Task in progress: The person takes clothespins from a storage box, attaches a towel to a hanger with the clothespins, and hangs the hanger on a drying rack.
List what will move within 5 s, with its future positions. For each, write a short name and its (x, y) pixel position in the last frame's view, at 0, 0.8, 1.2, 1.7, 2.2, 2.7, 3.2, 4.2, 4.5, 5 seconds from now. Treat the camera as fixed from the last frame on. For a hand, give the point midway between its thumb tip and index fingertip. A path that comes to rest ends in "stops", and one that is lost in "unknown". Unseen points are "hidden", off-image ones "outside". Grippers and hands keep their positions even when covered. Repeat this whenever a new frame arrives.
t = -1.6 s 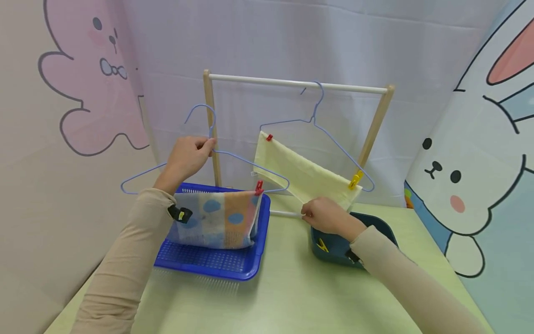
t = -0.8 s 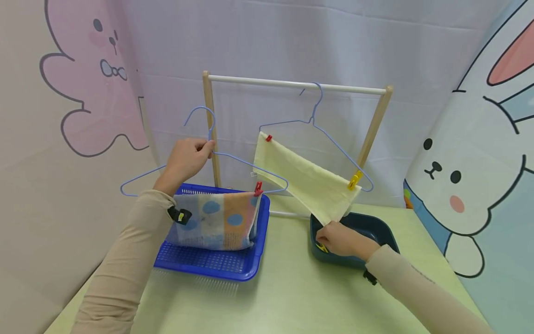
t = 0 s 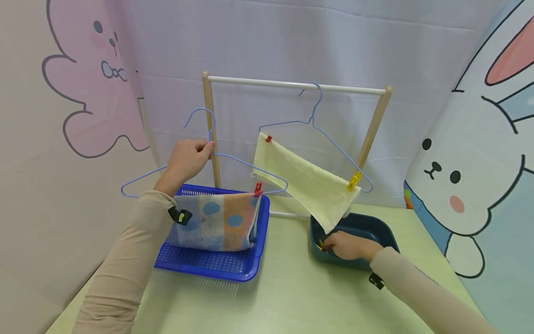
blue wire hanger: (210, 156) (211, 156) (211, 156) (210, 156) (210, 155) (210, 154) (208, 147) (201, 130) (205, 130) (213, 138)
polka-dot towel: (215, 222) (216, 221) (215, 222) (214, 222) (215, 221) (214, 220) (214, 216) (214, 205) (220, 201) (224, 205)
yellow clothespin: (320, 244) (320, 246) (321, 246) (323, 246) (328, 248) (333, 250) (340, 247) (338, 250) (333, 256) (323, 259)
red clothespin: (258, 190) (258, 190) (258, 190) (258, 189) (258, 189) (258, 188) (258, 183) (259, 165) (263, 160) (269, 164)
left hand: (212, 152) (213, 152) (213, 152) (212, 152) (212, 151) (213, 149) (209, 144) (202, 124) (206, 125) (214, 133)
right hand: (323, 250) (320, 249) (320, 250) (325, 253) (330, 252) (336, 251) (338, 251) (337, 253) (334, 258) (323, 262)

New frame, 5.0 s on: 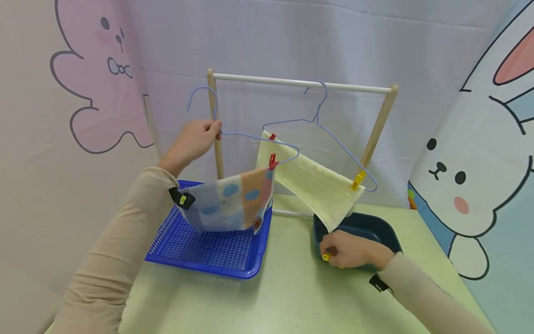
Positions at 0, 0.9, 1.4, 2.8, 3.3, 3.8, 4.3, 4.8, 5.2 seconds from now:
blue wire hanger: (218, 135) (230, 146) (235, 151) (247, 163) (251, 165) stops
polka-dot towel: (229, 202) (236, 209) (239, 214) (243, 226) (244, 230) (244, 232) stops
yellow clothespin: (326, 257) (315, 243) (308, 232) (285, 229) (277, 223) (270, 224) (266, 225) (262, 225) (258, 225)
red clothespin: (273, 161) (283, 169) (289, 174) (296, 181) (298, 183) stops
left hand: (219, 130) (232, 144) (237, 152) (250, 164) (254, 165) stops
right hand: (326, 260) (311, 243) (302, 234) (283, 230) (272, 222) (269, 225) (266, 227) (262, 227) (259, 225)

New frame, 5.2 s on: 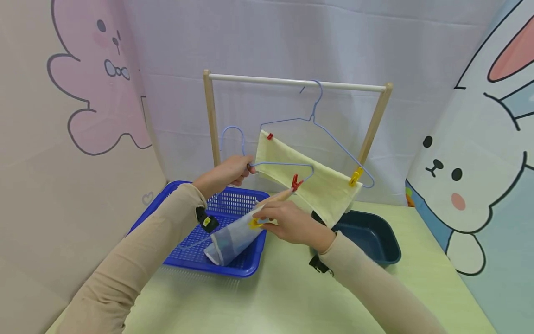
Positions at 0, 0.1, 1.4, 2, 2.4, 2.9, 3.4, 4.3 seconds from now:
yellow clothespin: (255, 224) (254, 224) (247, 224) (239, 227) (236, 228) (232, 231) stops
right hand: (256, 224) (255, 224) (249, 223) (244, 227) (240, 227) (236, 230) (234, 231) (231, 230)

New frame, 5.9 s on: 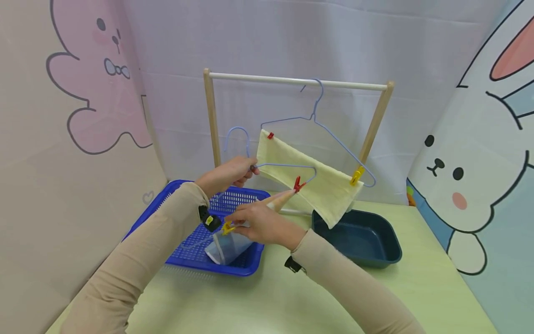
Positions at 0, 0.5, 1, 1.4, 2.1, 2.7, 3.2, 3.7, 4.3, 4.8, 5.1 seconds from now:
blue wire hanger: (252, 169) (252, 168) (246, 164) (238, 162) (232, 161) (233, 161) (234, 159) (234, 153) (241, 142) (247, 136) (254, 130)
polka-dot towel: (235, 241) (234, 240) (234, 230) (234, 224) (233, 220) (232, 216) (232, 209) (232, 208) (236, 204) (242, 202) (246, 199)
yellow clothespin: (228, 227) (224, 224) (215, 214) (207, 208) (201, 204) (197, 199) (199, 189) hidden hidden hidden hidden
red clothespin: (299, 185) (298, 185) (293, 183) (290, 186) (286, 186) (284, 192) (283, 196) (281, 196) (284, 194) (291, 187) (297, 182)
left hand: (256, 168) (256, 168) (250, 165) (242, 163) (235, 162) (234, 162) (236, 162) (235, 152) (241, 142) (244, 134) (244, 130)
right hand: (228, 227) (227, 225) (242, 220) (260, 216) (292, 196) (305, 180) (299, 186) (297, 187) (297, 185) (306, 175) (313, 170)

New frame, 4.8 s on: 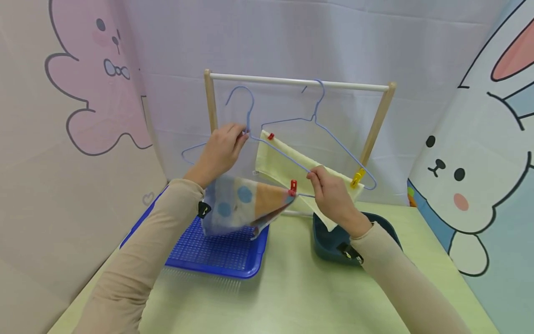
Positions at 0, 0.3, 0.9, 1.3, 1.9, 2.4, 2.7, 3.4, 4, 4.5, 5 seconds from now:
blue wire hanger: (248, 137) (255, 131) (269, 124) (274, 121) (272, 111) (272, 107) (272, 106) (269, 107) (267, 113) (267, 117) (267, 119)
polka-dot towel: (243, 204) (247, 201) (262, 197) (268, 194) (266, 187) (266, 184) (266, 184) (267, 184) (266, 187) stops
red clothespin: (293, 188) (299, 184) (314, 176) (318, 172) (311, 163) (307, 156) (306, 154) (302, 153) (299, 159) (300, 162) (299, 165)
left hand: (245, 135) (245, 131) (255, 125) (261, 122) (261, 113) (262, 108) (261, 107) (262, 108) (259, 115) (259, 118) (260, 121)
right hand: (308, 176) (315, 172) (330, 163) (335, 158) (328, 149) (324, 143) (322, 140) (318, 140) (313, 145) (314, 149) (312, 152)

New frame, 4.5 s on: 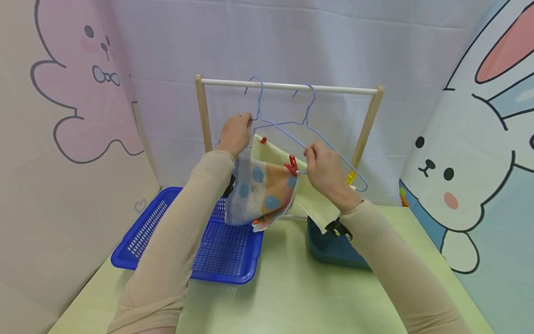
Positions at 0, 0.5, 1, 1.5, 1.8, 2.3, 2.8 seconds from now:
left hand: (251, 122) (251, 125) (251, 124) (247, 123) (241, 123) (230, 133) (232, 155)
right hand: (305, 152) (304, 155) (303, 158) (298, 164) (299, 166) (309, 170) (317, 184)

